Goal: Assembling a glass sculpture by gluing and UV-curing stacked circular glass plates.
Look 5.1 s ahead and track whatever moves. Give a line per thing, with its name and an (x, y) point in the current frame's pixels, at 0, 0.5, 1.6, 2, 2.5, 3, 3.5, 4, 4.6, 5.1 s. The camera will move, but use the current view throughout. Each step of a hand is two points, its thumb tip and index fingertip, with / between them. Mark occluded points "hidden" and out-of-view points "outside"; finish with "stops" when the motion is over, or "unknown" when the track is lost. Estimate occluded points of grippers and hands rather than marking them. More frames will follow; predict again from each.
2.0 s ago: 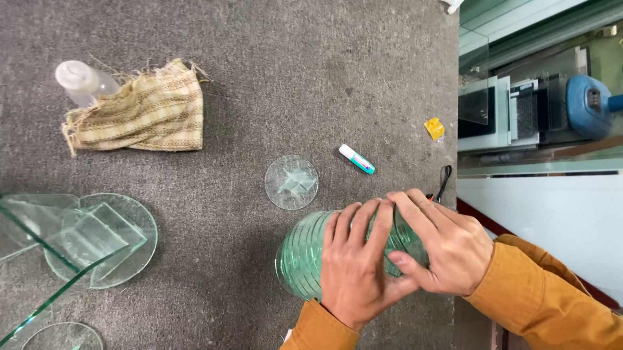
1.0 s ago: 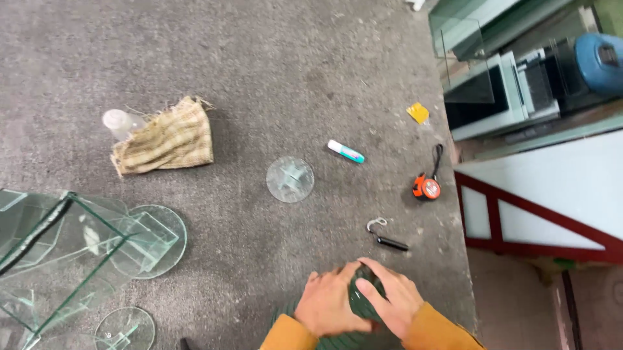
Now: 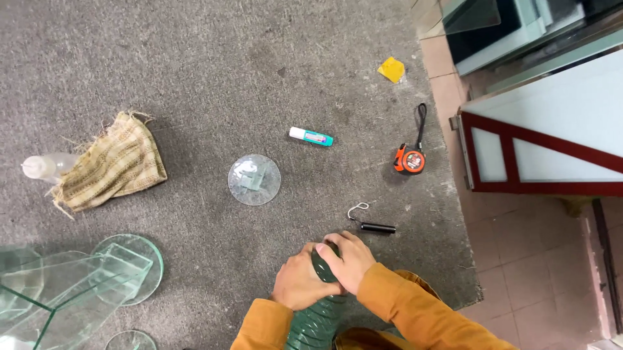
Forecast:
stack of round glass plates: (317, 306) (314, 307) (312, 299) (316, 298) (317, 293) (292, 293) (266, 292) (267, 290) (270, 289) (265, 287)
left hand: (342, 289)/(323, 256) (337, 298)/(325, 267) (334, 280)/(325, 251) (340, 262)/(330, 249) (340, 256)/(329, 250) (301, 303)/(284, 250) outside/(249, 266) outside/(251, 271) (294, 349)/(250, 272) (284, 342)/(240, 273)
right hand: (321, 245)/(325, 242) (321, 261)/(323, 246) (340, 256)/(325, 240) (348, 256)/(336, 242) (348, 249)/(335, 240) (307, 304)/(307, 262) (292, 339)/(288, 255) (299, 336)/(287, 260) (302, 335)/(285, 261) (299, 330)/(289, 259)

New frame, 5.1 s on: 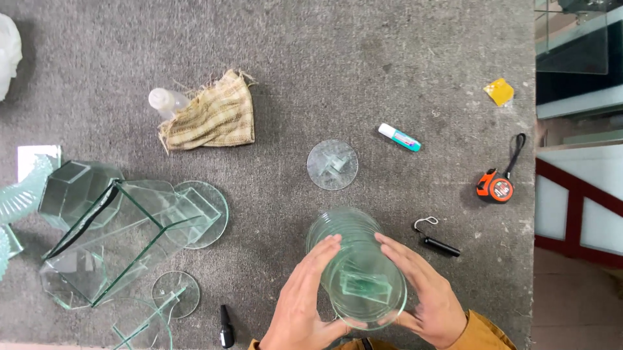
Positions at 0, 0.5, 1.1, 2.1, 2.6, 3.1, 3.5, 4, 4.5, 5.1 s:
stack of round glass plates: (356, 269) (353, 268) (358, 266) (340, 266) (347, 269) (357, 272) (360, 274) (361, 276) (361, 277) (352, 279)
left hand: (371, 329)/(339, 249) (364, 321)/(336, 246) (373, 327)/(337, 246) (362, 322)/(331, 265) (363, 334)/(329, 290) (377, 340)/(364, 295) (377, 342)/(368, 301) (379, 344)/(355, 299) outside/(405, 303) (378, 313)/(355, 245)
right hand: (383, 322)/(382, 250) (376, 324)/(381, 249) (379, 317)/(379, 247) (358, 322)/(345, 229) (362, 328)/(351, 233) (373, 332)/(360, 238) (372, 332)/(361, 240) (373, 331)/(362, 239) (367, 319)/(361, 238) (338, 311)/(348, 233)

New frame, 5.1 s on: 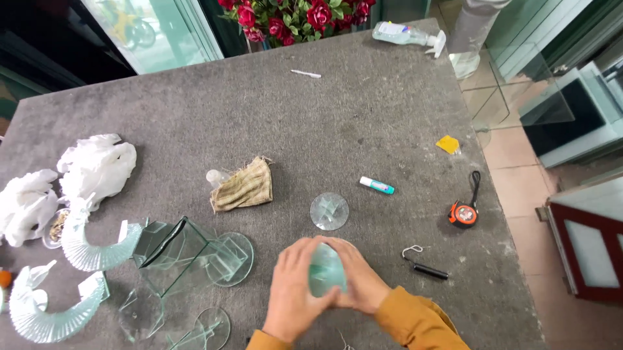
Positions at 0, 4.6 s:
stack of round glass plates: (326, 272) (348, 319)
left hand: (343, 292)/(319, 239) (360, 315)/(315, 279)

